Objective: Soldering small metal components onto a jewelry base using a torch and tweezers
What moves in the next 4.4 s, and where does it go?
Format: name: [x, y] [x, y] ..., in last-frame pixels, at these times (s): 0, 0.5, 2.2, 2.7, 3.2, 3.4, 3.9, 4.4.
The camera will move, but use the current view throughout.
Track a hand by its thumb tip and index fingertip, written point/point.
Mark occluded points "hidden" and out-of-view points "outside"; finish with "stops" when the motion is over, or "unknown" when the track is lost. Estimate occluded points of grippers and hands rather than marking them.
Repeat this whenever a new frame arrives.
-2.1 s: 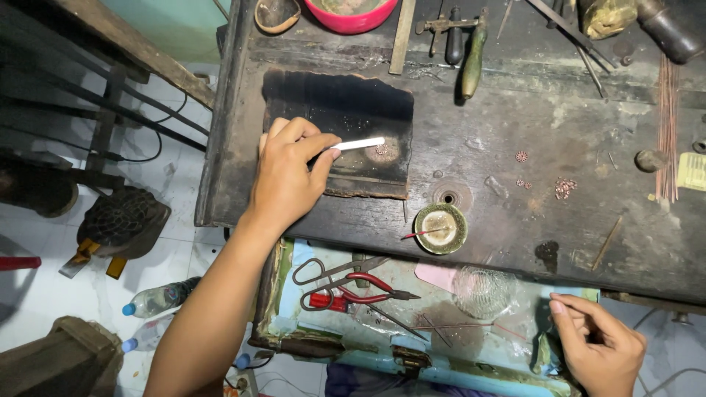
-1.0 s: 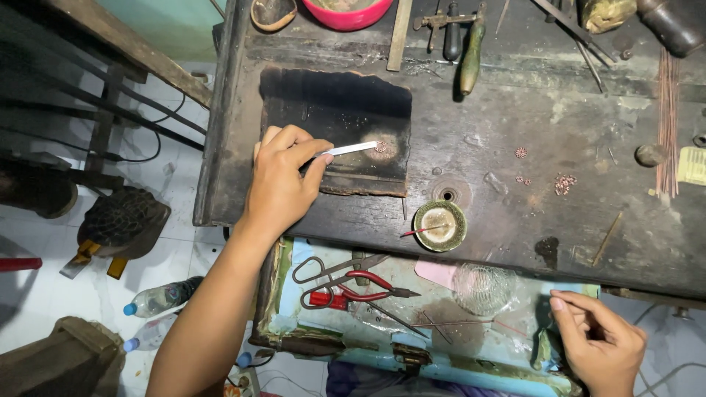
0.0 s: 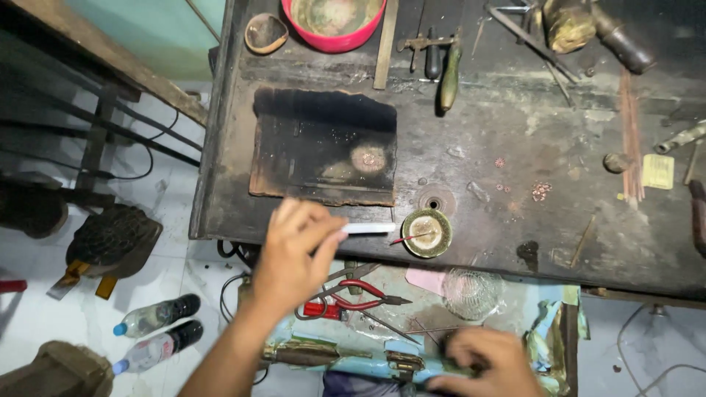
silver metal tweezers: [362, 228] [335, 231] stops
long-necked metal soldering torch: hidden hidden hidden hidden [372, 275] [423, 264] [397, 264] [409, 276]
red lighter: [322, 311] [322, 311] [322, 311] [322, 311] [322, 311] [322, 311] [306, 277] [325, 286]
light blue workbench drawer: [417, 328] [404, 318] [398, 290] stops
left hand: [346, 234]/[346, 223] [136, 204]/[131, 195] unknown
right hand: [427, 387]/[460, 366] [391, 366]/[393, 338] unknown

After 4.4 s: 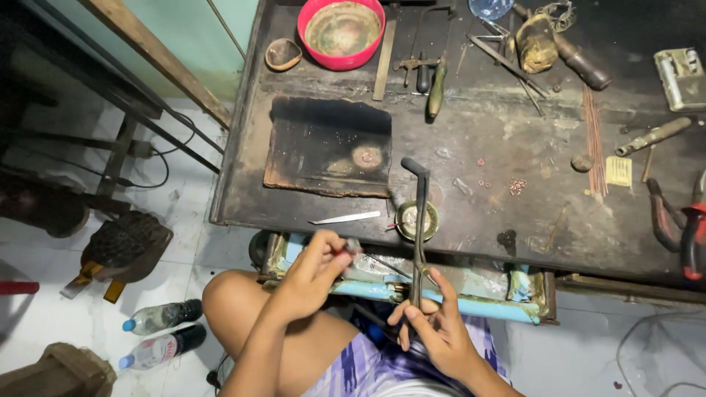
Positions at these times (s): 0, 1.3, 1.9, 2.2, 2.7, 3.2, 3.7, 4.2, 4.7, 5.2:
long-necked metal soldering torch: [419, 248] [382, 250] [334, 217] [354, 218] [333, 220] [332, 213] [334, 212] [338, 212] stops
red lighter: [346, 249] [335, 274] [329, 245] stops
left hand: [343, 254]/[338, 253] [354, 263]/[340, 263] [327, 273]/[320, 245] [339, 279]/[336, 251] [326, 277]/[319, 248] [323, 276]/[317, 245] [323, 275]/[317, 244] [326, 276]/[321, 246] [324, 282]/[321, 246] [328, 278]/[326, 245]
right hand: [412, 314]/[430, 267] [371, 317]/[389, 264] [409, 289]/[402, 256] [442, 272]/[432, 269] [440, 266]/[429, 268] [439, 266]/[428, 269] [439, 267]/[429, 269] [440, 266]/[428, 261] stops

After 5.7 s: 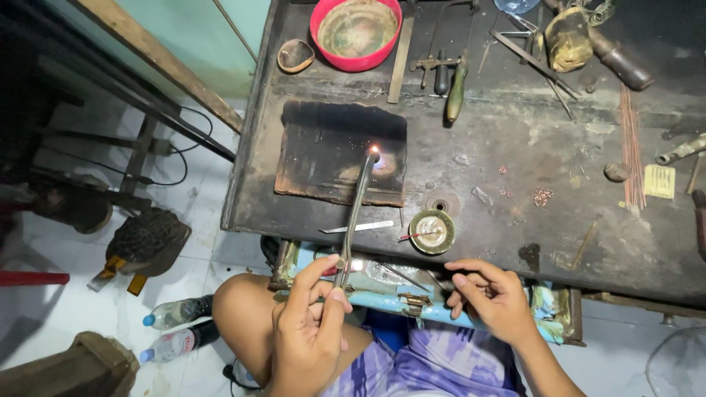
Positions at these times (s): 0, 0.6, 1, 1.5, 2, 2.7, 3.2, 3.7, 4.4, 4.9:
right hand: [457, 279]/[445, 268] [456, 278]/[444, 270] [456, 279]/[445, 270] [456, 278]/[444, 273] [454, 278]/[443, 274] [454, 280]/[446, 280] [440, 299]/[464, 307] stops

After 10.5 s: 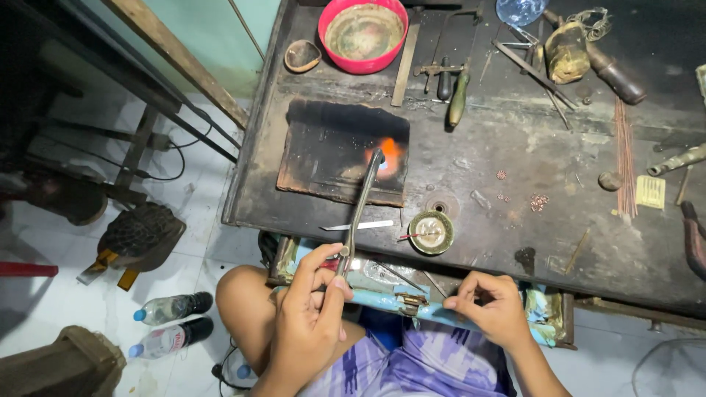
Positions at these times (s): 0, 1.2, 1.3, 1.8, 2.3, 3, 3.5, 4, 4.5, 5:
right hand: [444, 301]/[463, 308] [477, 233]/[472, 257] [477, 232]/[471, 257] [476, 232]/[468, 256] [473, 232]/[465, 256] [473, 237]/[466, 245] [479, 251]/[475, 225] stops

